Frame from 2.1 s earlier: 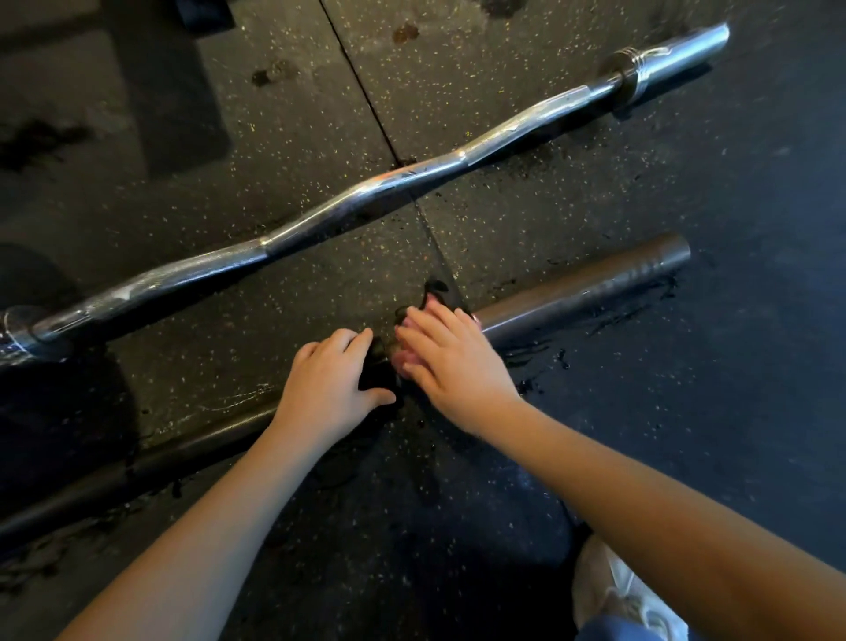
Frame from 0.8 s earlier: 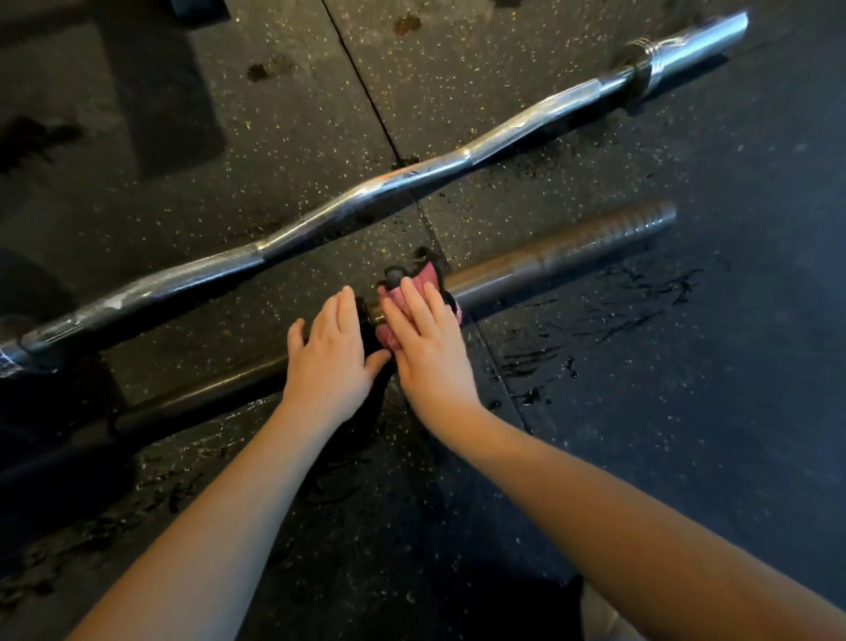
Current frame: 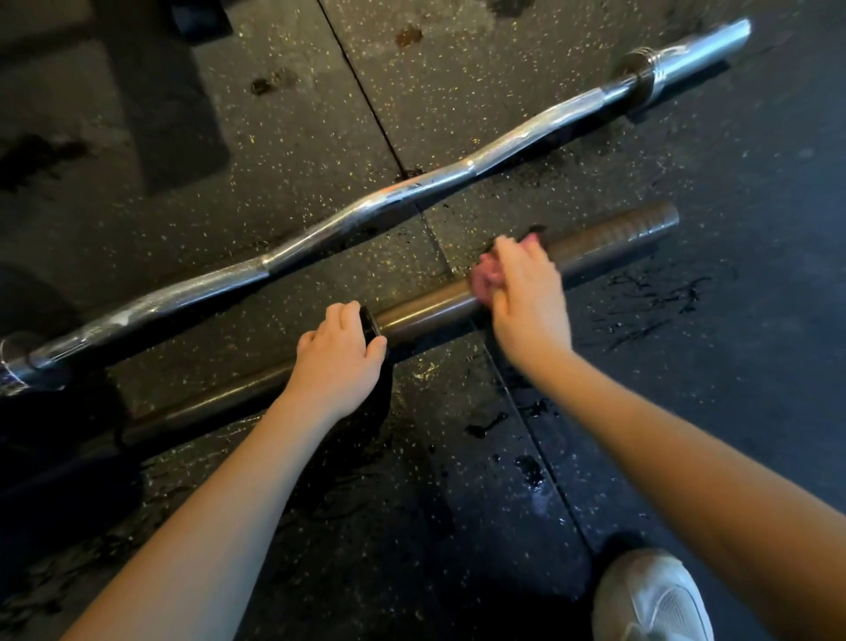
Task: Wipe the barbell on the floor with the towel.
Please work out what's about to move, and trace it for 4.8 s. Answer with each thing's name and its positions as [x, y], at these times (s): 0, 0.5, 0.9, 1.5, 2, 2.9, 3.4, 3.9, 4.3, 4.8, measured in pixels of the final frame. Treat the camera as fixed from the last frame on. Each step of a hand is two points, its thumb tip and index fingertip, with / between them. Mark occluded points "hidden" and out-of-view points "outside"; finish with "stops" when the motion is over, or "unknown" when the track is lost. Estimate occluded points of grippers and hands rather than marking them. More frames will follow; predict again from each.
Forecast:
pink towel with black trim: [502, 268] [528, 271] [601, 246] [608, 272] [665, 264] [643, 329] [562, 388] [502, 445] [470, 473] [458, 479]
dark straight barbell: [333, 348] [344, 356] [357, 362] [375, 371] [388, 390] [410, 448] [385, 467] [385, 494] [390, 517] [382, 519]
left hand: [382, 332]/[358, 298] [397, 325]/[371, 312] [417, 345]/[386, 319] [439, 346]/[416, 338] [451, 372]/[430, 355] [478, 444]/[448, 391] [454, 480]/[420, 405] [448, 504]/[424, 436] [437, 513]/[433, 474] [443, 521]/[413, 459]
right hand: [494, 274]/[487, 270] [512, 287]/[507, 272] [595, 255]/[588, 251] [600, 284]/[607, 254] [656, 278]/[645, 272] [640, 325]/[632, 329] [566, 385]/[554, 389] [504, 447]/[490, 440] [469, 466]/[465, 465] [442, 477]/[436, 468]

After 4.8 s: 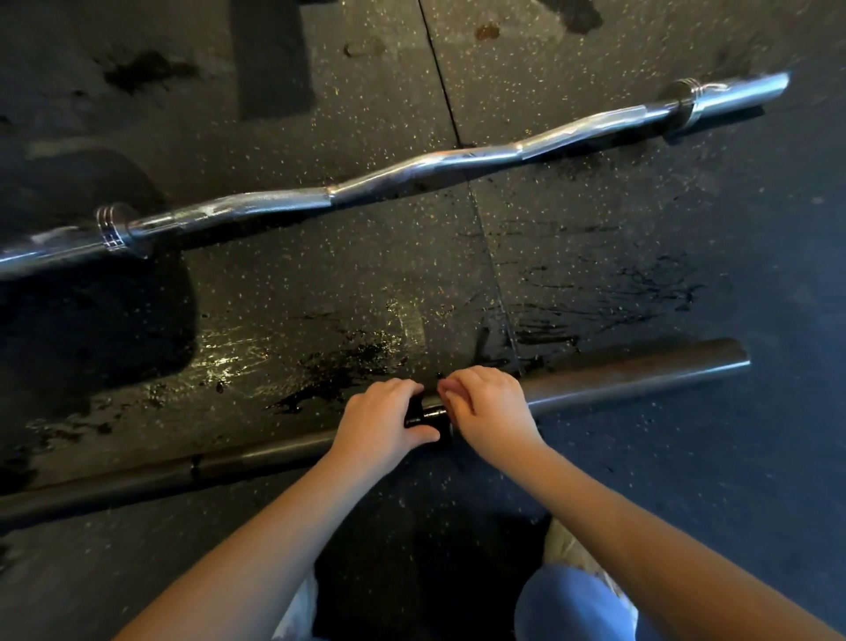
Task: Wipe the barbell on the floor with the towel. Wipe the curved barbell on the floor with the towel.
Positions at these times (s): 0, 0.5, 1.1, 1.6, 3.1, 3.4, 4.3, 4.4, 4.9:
pink towel with black trim: [459, 395] [536, 313] [653, 244] outside [713, 85] [715, 82] [705, 87] [717, 80] [685, 81]
chrome curved barbell: [427, 164] [427, 164] [427, 164] [427, 164] [439, 182] [444, 181] [433, 184] [432, 184] [425, 180]
left hand: [440, 422]/[424, 374] [427, 326]/[422, 300] [491, 223]/[480, 200] outside [660, 119]/[646, 98] [673, 99]/[654, 93] [657, 112]/[648, 104] stops
right hand: [446, 389]/[441, 384] [547, 296]/[518, 302] [677, 212]/[620, 223] outside [714, 91]/[699, 87] [712, 84]/[703, 89] [700, 102]/[688, 97] [714, 76]/[706, 72] [689, 70]/[669, 72]

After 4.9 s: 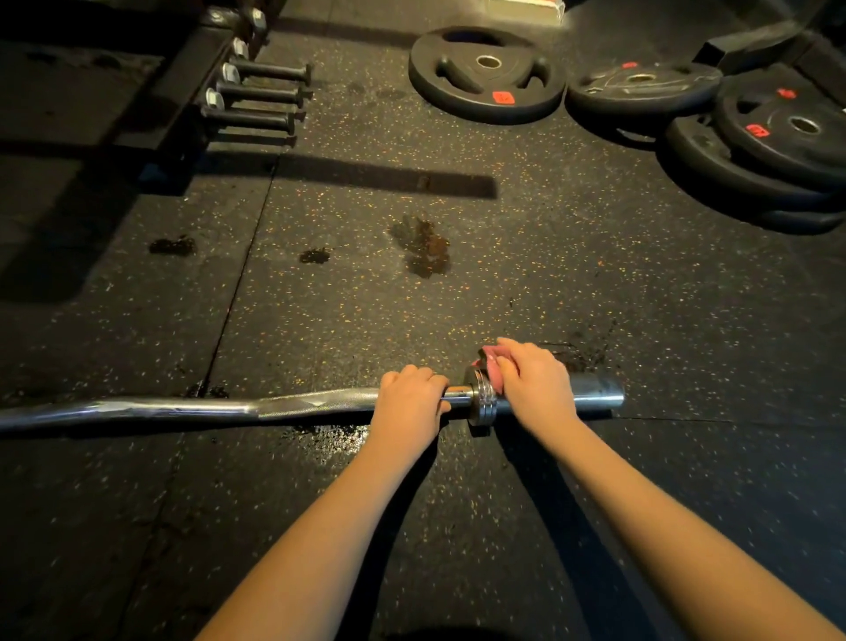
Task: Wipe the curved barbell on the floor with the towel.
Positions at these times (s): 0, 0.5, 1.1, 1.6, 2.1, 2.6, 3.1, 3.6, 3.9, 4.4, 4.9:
pink towel with black trim: [498, 366] [512, 389] [529, 367] [494, 369] [502, 363] [505, 369] [553, 356] [550, 373] [581, 387] [578, 380] [530, 389]
chrome curved barbell: [159, 408] [160, 412] [168, 404] [169, 401] [170, 400] [174, 395] [170, 395] [173, 410] [170, 421] stops
left hand: [451, 391]/[451, 374] [452, 395]/[454, 377] [452, 379]/[449, 366] [452, 374]/[446, 362] [453, 373]/[450, 357] [450, 363]/[446, 353] [450, 360]/[444, 355] [455, 380]/[450, 376] [451, 398]/[456, 383] [474, 377]/[456, 395] [481, 376]/[465, 389]
right hand: [500, 357]/[484, 349] [517, 408]/[496, 371] [524, 376]/[508, 366] [504, 373]/[491, 374] [508, 350]/[494, 357] [498, 373]/[482, 347] [560, 344]/[549, 343] [537, 371]/[531, 365] [584, 380]/[586, 367] [594, 367]/[578, 348] [542, 381]/[531, 346]

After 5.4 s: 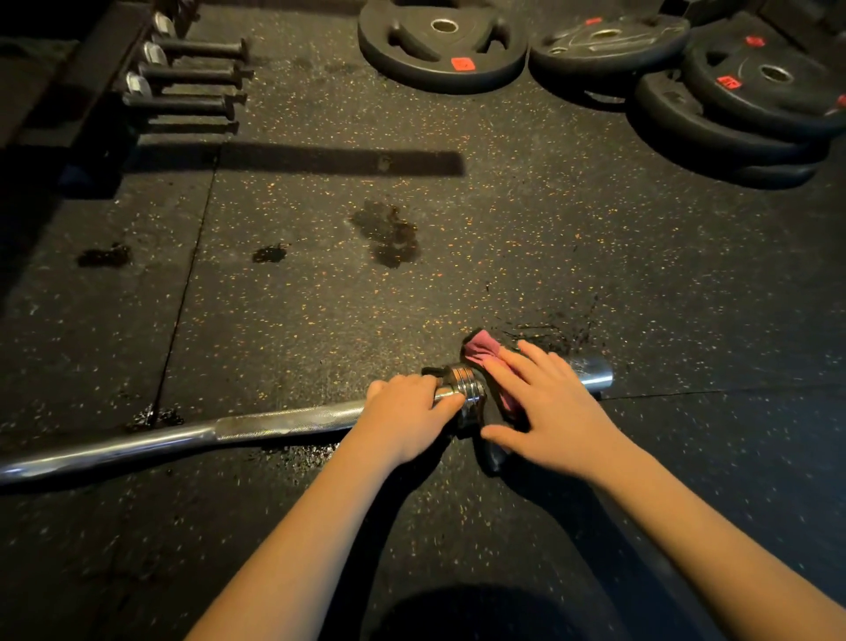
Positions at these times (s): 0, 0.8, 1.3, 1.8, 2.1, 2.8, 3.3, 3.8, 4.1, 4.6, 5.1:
pink towel with black trim: [494, 383] [485, 373] [503, 397] [550, 433] [536, 432] [572, 419] [577, 382] [556, 368] [561, 356] [552, 342] [526, 339]
chrome curved barbell: [119, 448] [112, 457] [113, 479] [108, 508] [115, 503] [135, 473] [164, 442] [167, 429] [175, 419] [174, 410] [168, 410]
left hand: [458, 388]/[439, 398] [433, 395]/[434, 375] [433, 463]/[438, 430] [440, 498]/[440, 466] [451, 495]/[439, 466] [511, 464]/[479, 382] [503, 399]/[466, 372] [491, 382]/[461, 381] [473, 334]/[455, 357] [462, 312]/[445, 340] [456, 317]/[450, 337]
right hand: [479, 429]/[478, 353] [488, 427]/[468, 366] [517, 459]/[492, 384] [541, 467]/[529, 406] [516, 475]/[507, 421] [577, 395]/[564, 397] [565, 375]/[555, 370] [543, 354]/[533, 353] [560, 333]/[550, 334] [540, 318]/[530, 322] [508, 331]/[501, 329]

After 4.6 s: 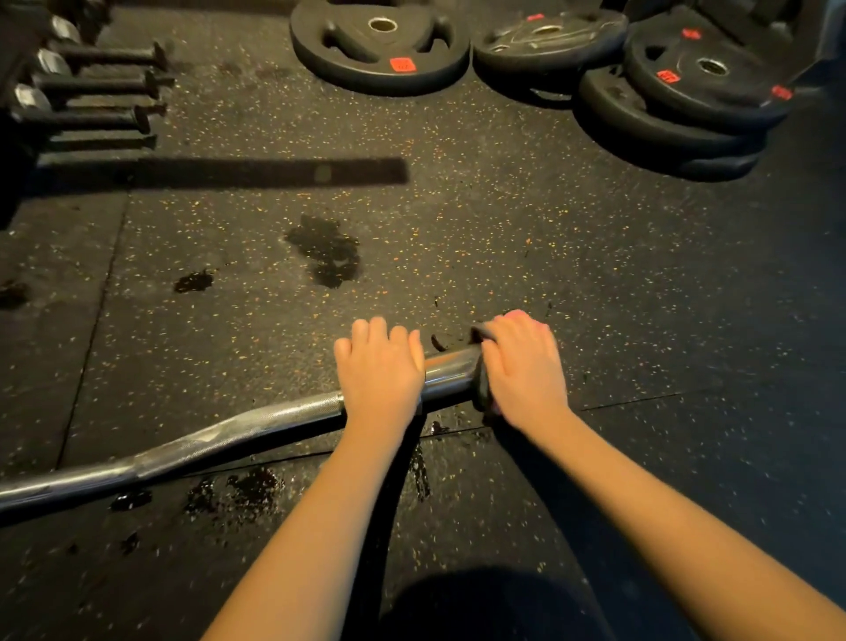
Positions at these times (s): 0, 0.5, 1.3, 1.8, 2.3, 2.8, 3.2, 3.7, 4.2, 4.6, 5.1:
pink towel with black trim: [502, 359] [475, 358] [516, 366] [457, 401] [416, 423] [398, 418] [340, 460] [328, 458] [284, 466] [233, 482] [231, 480]
chrome curved barbell: [59, 486] [50, 487] [23, 525] outside outside outside outside outside outside outside outside
left hand: [404, 336]/[390, 366] [396, 342]/[396, 361] [422, 404]/[417, 381] [428, 432]/[415, 380] [345, 440]/[335, 396] [310, 451]/[306, 421] [199, 473]/[194, 419] [163, 501]/[169, 462] [152, 494]/[142, 465] [146, 493]/[143, 464] [154, 489]/[144, 464]
right hand: [488, 336]/[480, 339] [454, 353]/[450, 348] [493, 390]/[497, 353] [454, 425]/[444, 382] [418, 388]/[403, 381] [366, 440]/[379, 443] [313, 456]/[327, 442] [319, 469]/[307, 427] [294, 492]/[258, 444] [189, 451]/[221, 448] [199, 457]/[223, 441]

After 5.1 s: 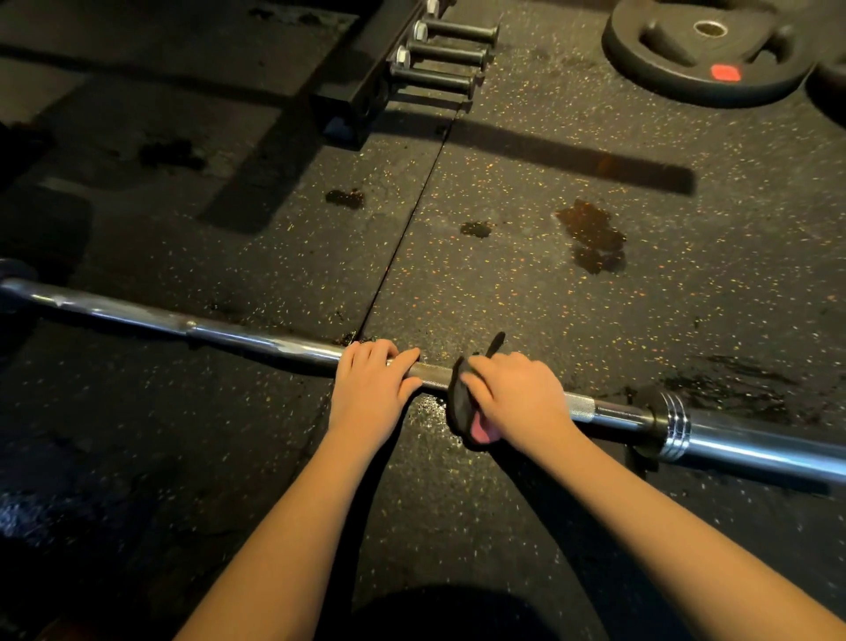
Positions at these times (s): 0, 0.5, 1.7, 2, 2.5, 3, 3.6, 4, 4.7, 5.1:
pink towel with black trim: [477, 397] [462, 392] [508, 400] [512, 390] [481, 390] [520, 407] [537, 407] [501, 393] [459, 383] [460, 388]
chrome curved barbell: [291, 348] [289, 354] [285, 352] stops
left hand: [417, 375]/[411, 354] [419, 371]/[415, 339] [406, 371]/[414, 350] [403, 353]/[409, 346] [390, 366]/[405, 355] [389, 371]/[406, 356] [390, 377]/[404, 365] [390, 377]/[404, 366] [381, 360]/[381, 341] [370, 356]/[377, 339]
right hand: [468, 367]/[474, 364] [449, 372]/[456, 363] [505, 395]/[504, 354] [518, 403]/[503, 357] [464, 401]/[466, 374] [517, 398]/[521, 387] [525, 392]/[532, 389] [488, 359]/[506, 376] [471, 433]/[445, 363] [460, 418]/[446, 367]

